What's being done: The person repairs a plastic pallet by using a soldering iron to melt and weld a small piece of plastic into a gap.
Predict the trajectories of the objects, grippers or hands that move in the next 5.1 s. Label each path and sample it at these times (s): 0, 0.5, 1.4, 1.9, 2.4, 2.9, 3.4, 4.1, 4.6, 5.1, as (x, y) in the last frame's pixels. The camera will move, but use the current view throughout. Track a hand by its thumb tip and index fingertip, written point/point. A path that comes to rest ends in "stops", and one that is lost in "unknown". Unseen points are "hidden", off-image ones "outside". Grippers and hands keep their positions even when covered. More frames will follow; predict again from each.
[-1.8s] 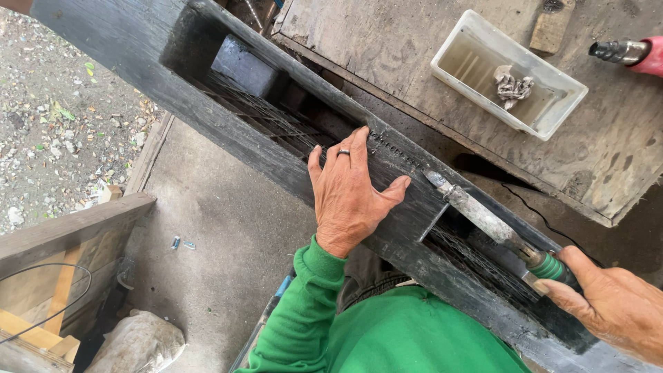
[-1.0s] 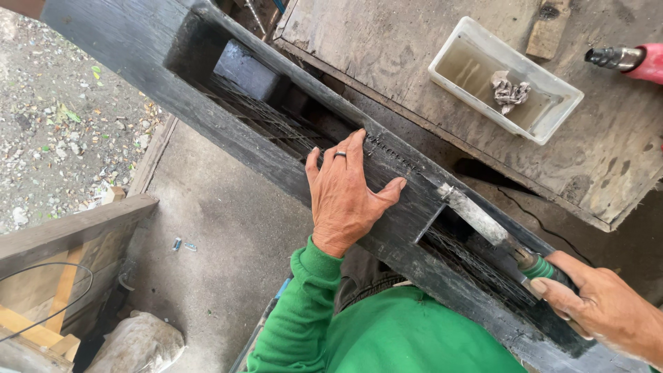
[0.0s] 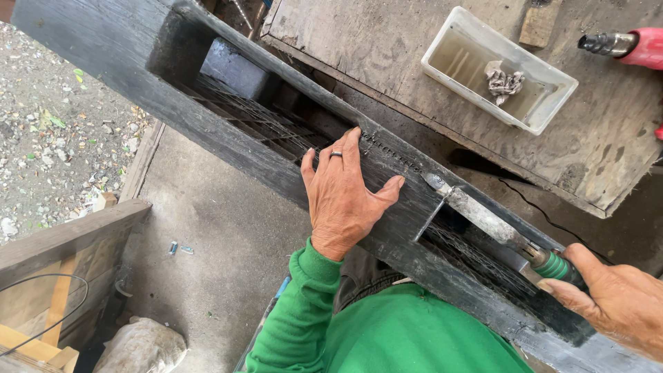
soldering iron with green and black handle: (515, 242) (511, 237) (510, 236) (513, 238) (508, 240) (507, 246) (500, 256) (498, 253) (503, 254) (512, 248)
left hand: (402, 182)/(354, 127) (405, 182)/(359, 127) (414, 189)/(350, 132) (414, 183)/(348, 127) (415, 185)/(350, 127) (416, 187)/(354, 129) (412, 184)/(356, 131) (407, 182)/(356, 130) (408, 180)/(356, 130) (390, 173)/(366, 133)
right hand: (547, 286)/(565, 268) (537, 281)/(553, 271) (537, 279)/(558, 265) (541, 285)/(561, 264) (528, 281)/(549, 268) (536, 287)/(538, 278) (522, 300)/(541, 287) (517, 295)/(534, 286) (528, 295)/(525, 278) (540, 293)/(555, 276)

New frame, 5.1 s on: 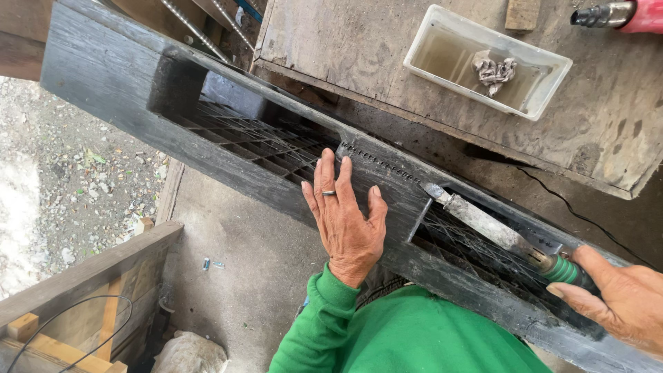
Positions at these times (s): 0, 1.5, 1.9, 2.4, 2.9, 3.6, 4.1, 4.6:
left hand: (376, 191)/(346, 158) (397, 194)/(342, 150) (397, 197)/(346, 155) (383, 175)/(390, 151) (397, 177)/(393, 151) (395, 179)/(398, 156) stops
right hand: (556, 290)/(572, 270) (548, 281)/(563, 276) (547, 285)/(565, 274) (546, 280)/(562, 265) (552, 272)/(556, 270) (553, 280)/(569, 266) (545, 282)/(557, 267) (552, 291)/(558, 287)

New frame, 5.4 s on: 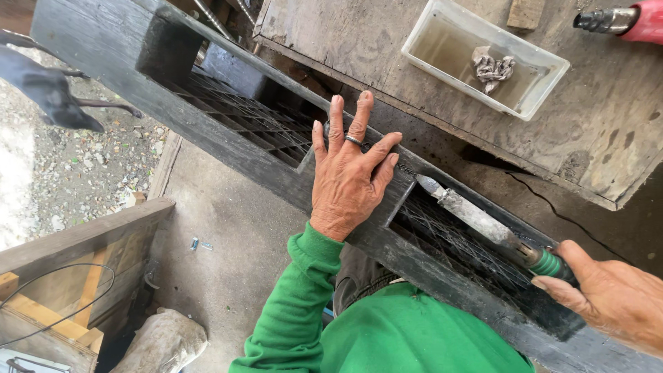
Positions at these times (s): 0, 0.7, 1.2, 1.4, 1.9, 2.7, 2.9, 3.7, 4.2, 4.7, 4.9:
soldering iron with green and black handle: (513, 242) (526, 239) (508, 244) (512, 255) (494, 254) (489, 253) (489, 251) (478, 264) (438, 291) (405, 262) (402, 258)
left hand: (397, 157)/(397, 138) (392, 154)/(394, 136) (390, 155)/(391, 129) (389, 154)/(385, 124) (391, 153)/(386, 130) (349, 133)/(348, 101) (322, 133)/(316, 109) (336, 129)/(339, 118) (357, 144)/(366, 127) (368, 155)/(374, 137) (367, 153)/(373, 134)
right hand: (541, 283)/(561, 271) (550, 283)/(572, 265) (534, 288)/(542, 281) (537, 296)/(539, 289) (515, 297)/(522, 285) (506, 292)/(520, 287) (503, 292)/(514, 282) (487, 301)/(505, 293) (452, 332)/(447, 336) (420, 291)/(389, 308) (412, 285)/(386, 309)

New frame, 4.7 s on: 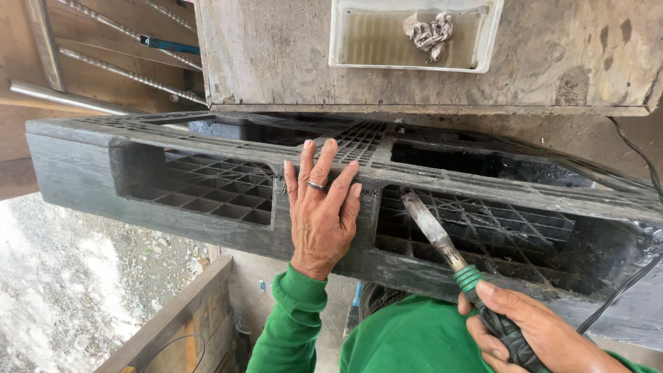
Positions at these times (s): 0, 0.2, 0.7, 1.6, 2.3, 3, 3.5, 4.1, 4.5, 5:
soldering iron with green and black handle: (454, 257) (448, 256) (446, 259) (443, 261) (442, 261) (448, 261) (445, 260) (447, 263) (448, 263) (436, 238)
left hand: (359, 185)/(356, 164) (357, 184)/(354, 163) (356, 183)/(352, 167) (352, 182)/(350, 165) (353, 183)/(350, 164) (352, 181)/(348, 163) (349, 180)/(346, 160) (348, 181)/(345, 161) (349, 184)/(346, 162) (365, 201)/(335, 155)
right hand: (483, 281)/(461, 310) (471, 281)/(459, 314) (464, 280)/(458, 320) (461, 285)/(458, 325) (460, 283)/(454, 320) (473, 286)/(460, 326) (467, 283)/(460, 327) (476, 289)/(465, 322) (472, 288)/(464, 329) (463, 258)/(451, 300)

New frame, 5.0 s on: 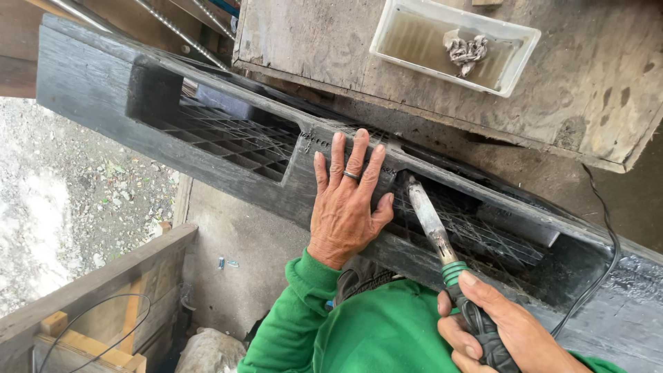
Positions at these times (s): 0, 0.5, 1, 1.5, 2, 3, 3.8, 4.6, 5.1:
soldering iron with green and black handle: (444, 250) (444, 248) (452, 249) (446, 249) (438, 250) (456, 256) (462, 249) (468, 252) (473, 253)
right hand: (466, 273)/(443, 310) (464, 270)/(440, 307) (479, 278)/(453, 313) (473, 277)/(448, 308) (451, 295)/(441, 310) (479, 293)/(464, 312) (489, 292)/(475, 309) (499, 292)/(481, 311) (511, 298)/(494, 314)

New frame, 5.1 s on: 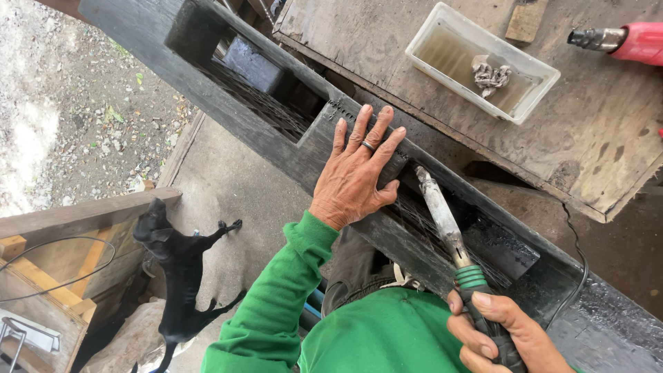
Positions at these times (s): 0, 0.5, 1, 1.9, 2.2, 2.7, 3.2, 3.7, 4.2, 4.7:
soldering iron with green and black handle: (458, 252) (452, 254) (435, 258) (418, 259) (422, 265) (427, 269) (430, 263) (433, 261) (459, 264) (484, 240)
left hand: (392, 185)/(400, 128) (394, 187)/(404, 127) (392, 185)/(402, 126) (391, 183)/(399, 122) (389, 184)/(399, 125) (390, 184)/(399, 127) (390, 182)/(398, 122) (387, 179)/(395, 120) (390, 171)/(390, 117) (392, 163)/(388, 123)
right hand: (481, 298)/(460, 310) (466, 294)/(444, 307) (439, 296)/(419, 317) (418, 294)/(397, 311) (433, 298)/(402, 309) (444, 304)/(404, 319) (447, 293)/(412, 318) (447, 289)/(415, 320) (471, 299)/(461, 312) (493, 287)/(501, 272)

